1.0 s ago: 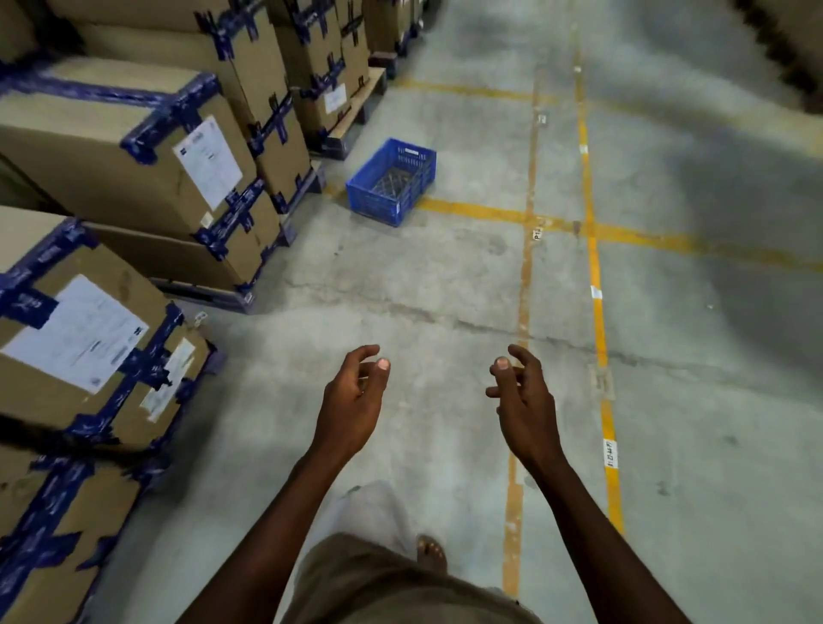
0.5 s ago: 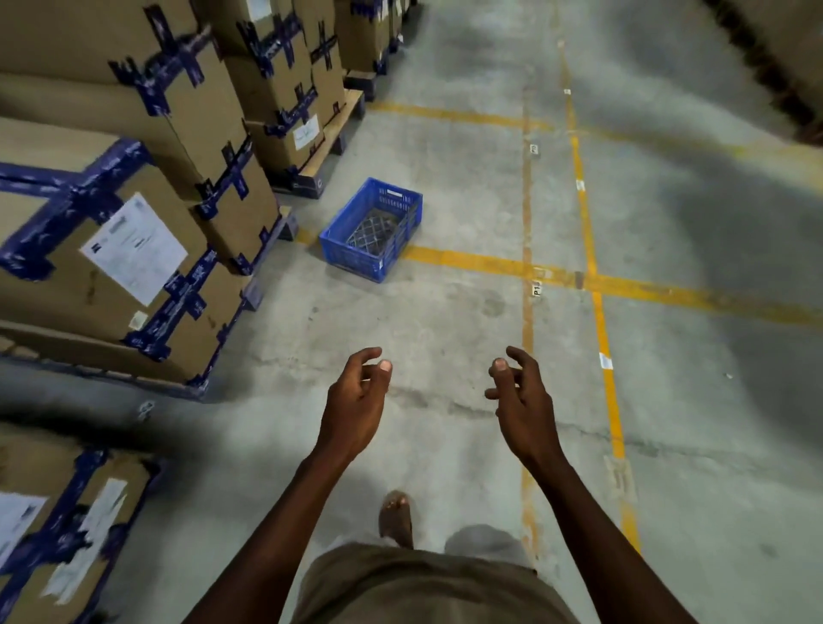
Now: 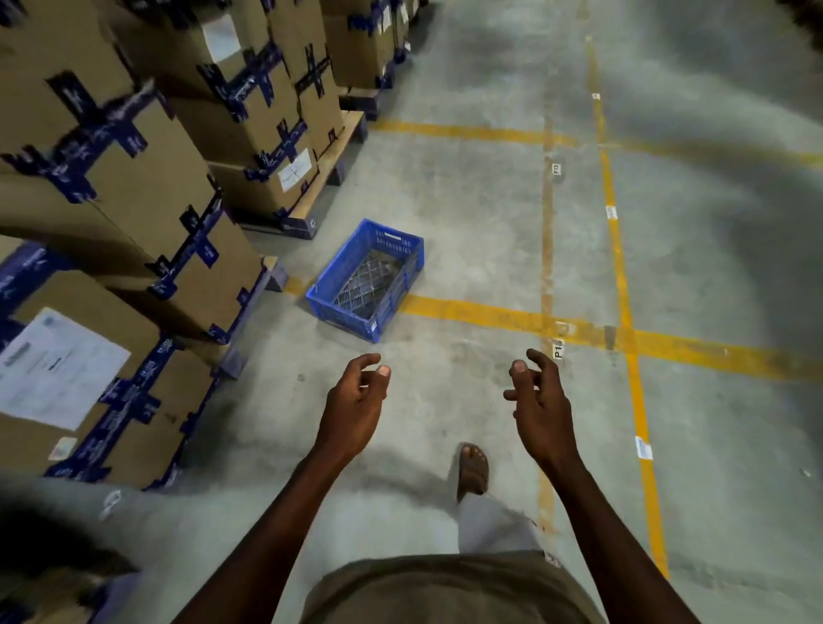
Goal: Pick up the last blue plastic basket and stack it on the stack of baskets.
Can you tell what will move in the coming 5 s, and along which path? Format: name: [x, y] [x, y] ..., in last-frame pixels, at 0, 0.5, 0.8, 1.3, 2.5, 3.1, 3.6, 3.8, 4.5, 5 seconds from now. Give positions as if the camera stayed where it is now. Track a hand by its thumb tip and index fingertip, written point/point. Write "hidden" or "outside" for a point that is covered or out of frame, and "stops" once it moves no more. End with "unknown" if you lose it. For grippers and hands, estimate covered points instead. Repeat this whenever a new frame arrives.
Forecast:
blue perforated plastic basket: [366, 280] [366, 280] [366, 280] [366, 280] [370, 281] [376, 266] [361, 242] [355, 277] [348, 611] outside
left hand: [384, 368]/[383, 360] [420, 198]/[414, 208] [392, 173]/[386, 183] [357, 134]/[354, 143] [321, 299]/[338, 309] [321, 288]/[341, 292] [334, 294]/[361, 296] [363, 341]/[386, 338] outside unknown
right hand: [517, 363]/[523, 350] [509, 184]/[509, 185] [471, 137]/[471, 140] [417, 103]/[417, 112] [374, 220]/[386, 231] [373, 198]/[387, 208] [312, 144]/[333, 160] [279, 178]/[302, 194] [95, 590]/[162, 561] outside

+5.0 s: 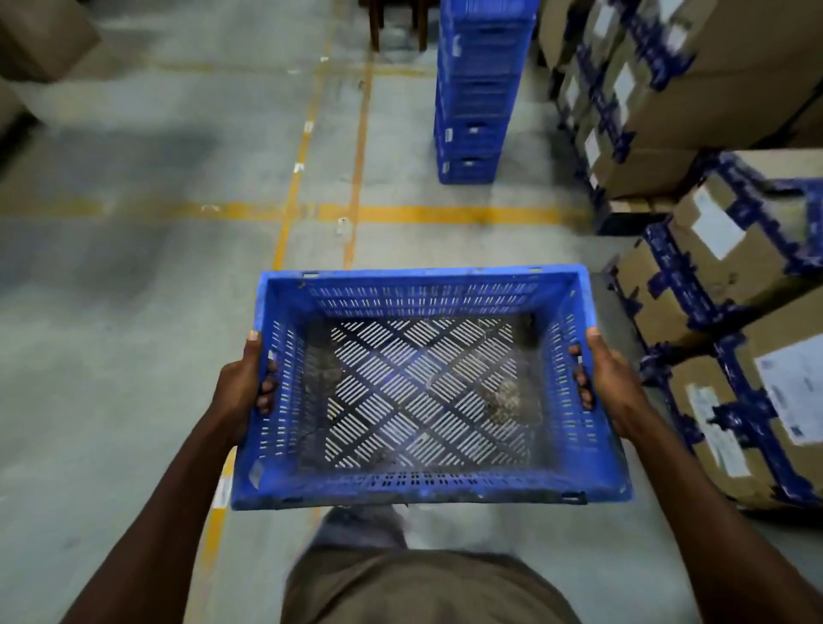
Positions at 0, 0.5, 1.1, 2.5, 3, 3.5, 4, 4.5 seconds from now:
blue perforated plastic basket: [428, 389] [387, 179] [366, 40] outside outside outside outside outside
left hand: [259, 328]/[275, 366] [268, 113]/[279, 150] outside/[283, 10] outside outside outside outside outside
right hand: [591, 324]/[572, 354] [501, 126]/[490, 160] outside/[446, 18] outside outside outside outside outside

